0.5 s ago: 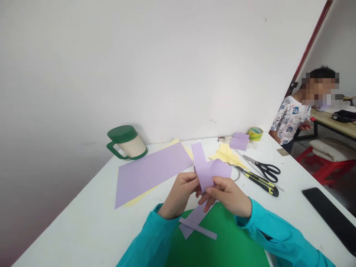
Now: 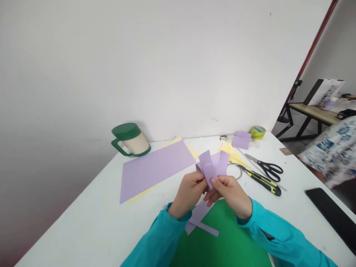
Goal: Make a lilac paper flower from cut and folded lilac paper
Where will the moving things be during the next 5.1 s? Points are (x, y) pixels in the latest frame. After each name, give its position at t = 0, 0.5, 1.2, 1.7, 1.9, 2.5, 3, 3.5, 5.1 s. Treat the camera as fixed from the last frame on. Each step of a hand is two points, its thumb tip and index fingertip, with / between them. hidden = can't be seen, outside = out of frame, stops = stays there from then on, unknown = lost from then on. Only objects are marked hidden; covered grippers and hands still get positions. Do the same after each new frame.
left hand: (211, 178)/(208, 191) (207, 170)/(202, 186) (205, 166)/(202, 180) (211, 171)/(207, 186) (213, 173)/(207, 191) (210, 172)/(203, 188) (201, 169)/(197, 182) unknown
right hand: (211, 177)/(206, 192) (211, 178)/(211, 195) (224, 167)/(209, 167) (211, 183)/(206, 180) (212, 176)/(210, 189) (217, 188)/(206, 185) (220, 186)/(209, 193) (226, 180)/(216, 166) (217, 189)/(200, 175)

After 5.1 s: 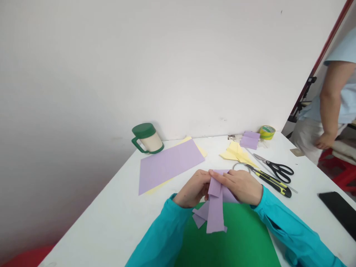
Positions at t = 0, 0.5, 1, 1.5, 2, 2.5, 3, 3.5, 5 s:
right hand: (226, 186)/(210, 171) (230, 187)/(214, 160) (232, 186)/(218, 161) (231, 178)/(213, 171) (232, 181)/(217, 164) (231, 174)/(215, 167) (232, 175)/(214, 171) (243, 170)/(238, 150) (229, 175)/(240, 152)

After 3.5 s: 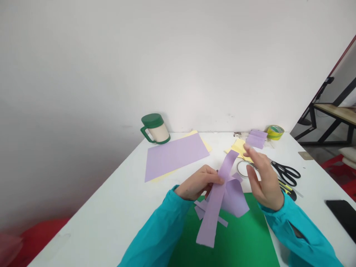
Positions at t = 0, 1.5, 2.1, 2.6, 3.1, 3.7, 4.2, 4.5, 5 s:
left hand: (226, 182)/(217, 191) (209, 154)/(210, 159) (219, 166)/(221, 169) (213, 164)/(215, 168) (208, 163)/(208, 171) (212, 158)/(213, 161) (222, 170)/(225, 175) (220, 169)/(222, 176) (208, 161)/(208, 172)
right hand: (250, 168)/(248, 147) (234, 172)/(247, 150) (214, 183)/(217, 161) (218, 174)/(223, 161) (235, 162)/(240, 149) (218, 183)/(229, 161) (228, 174)/(222, 156) (232, 171)/(227, 155) (243, 166)/(248, 143)

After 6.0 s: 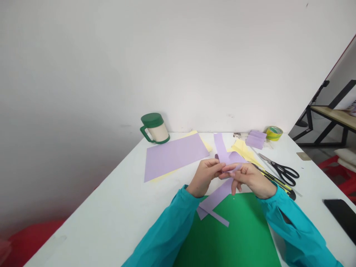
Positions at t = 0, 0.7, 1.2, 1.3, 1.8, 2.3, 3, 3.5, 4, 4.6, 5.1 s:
left hand: (227, 163)/(224, 171) (228, 165)/(225, 174) (222, 158)/(223, 158) (227, 161)/(227, 161) (230, 163)/(231, 164) (218, 157)/(220, 162) (214, 156)/(218, 153) (219, 159)/(219, 152) (216, 158)/(218, 157) (217, 166)/(221, 162) (214, 168)/(219, 160)
right hand: (228, 172)/(222, 174) (224, 171)/(223, 177) (243, 152)/(239, 154) (243, 152)/(236, 153) (243, 155)/(239, 150) (255, 175)/(244, 153) (242, 164)/(245, 166) (250, 157)/(249, 156) (233, 172)/(233, 171) (235, 163)/(233, 164) (238, 165)/(234, 159)

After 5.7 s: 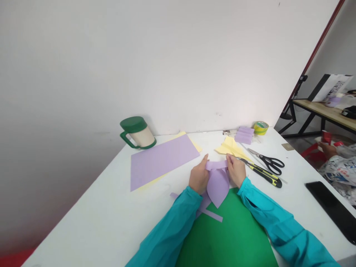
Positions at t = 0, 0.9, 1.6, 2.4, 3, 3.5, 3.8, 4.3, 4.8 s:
left hand: (204, 167)/(207, 154) (204, 158)/(203, 153) (204, 159)/(205, 153) (192, 153)/(192, 159) (201, 161)/(200, 169) (219, 171)/(216, 179) (224, 174)/(224, 180) (229, 176)/(227, 182) (232, 181)/(224, 185)
right hand: (228, 157)/(226, 155) (230, 154)/(226, 156) (231, 154)/(226, 158) (235, 151)/(231, 162) (229, 173)/(223, 168) (226, 168)/(220, 160) (218, 170)/(216, 169) (217, 170)/(215, 171) (223, 167)/(219, 166)

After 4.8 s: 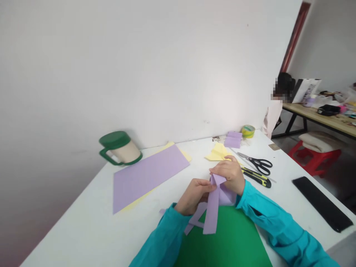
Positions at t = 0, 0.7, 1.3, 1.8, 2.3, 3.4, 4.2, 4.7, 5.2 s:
right hand: (211, 174)/(208, 174) (210, 183)/(206, 172) (212, 179)/(205, 172) (205, 187)/(193, 184) (199, 181)/(204, 195) (194, 190)/(199, 201) (196, 189)/(200, 200) (209, 178)/(205, 171) (204, 189)/(197, 181)

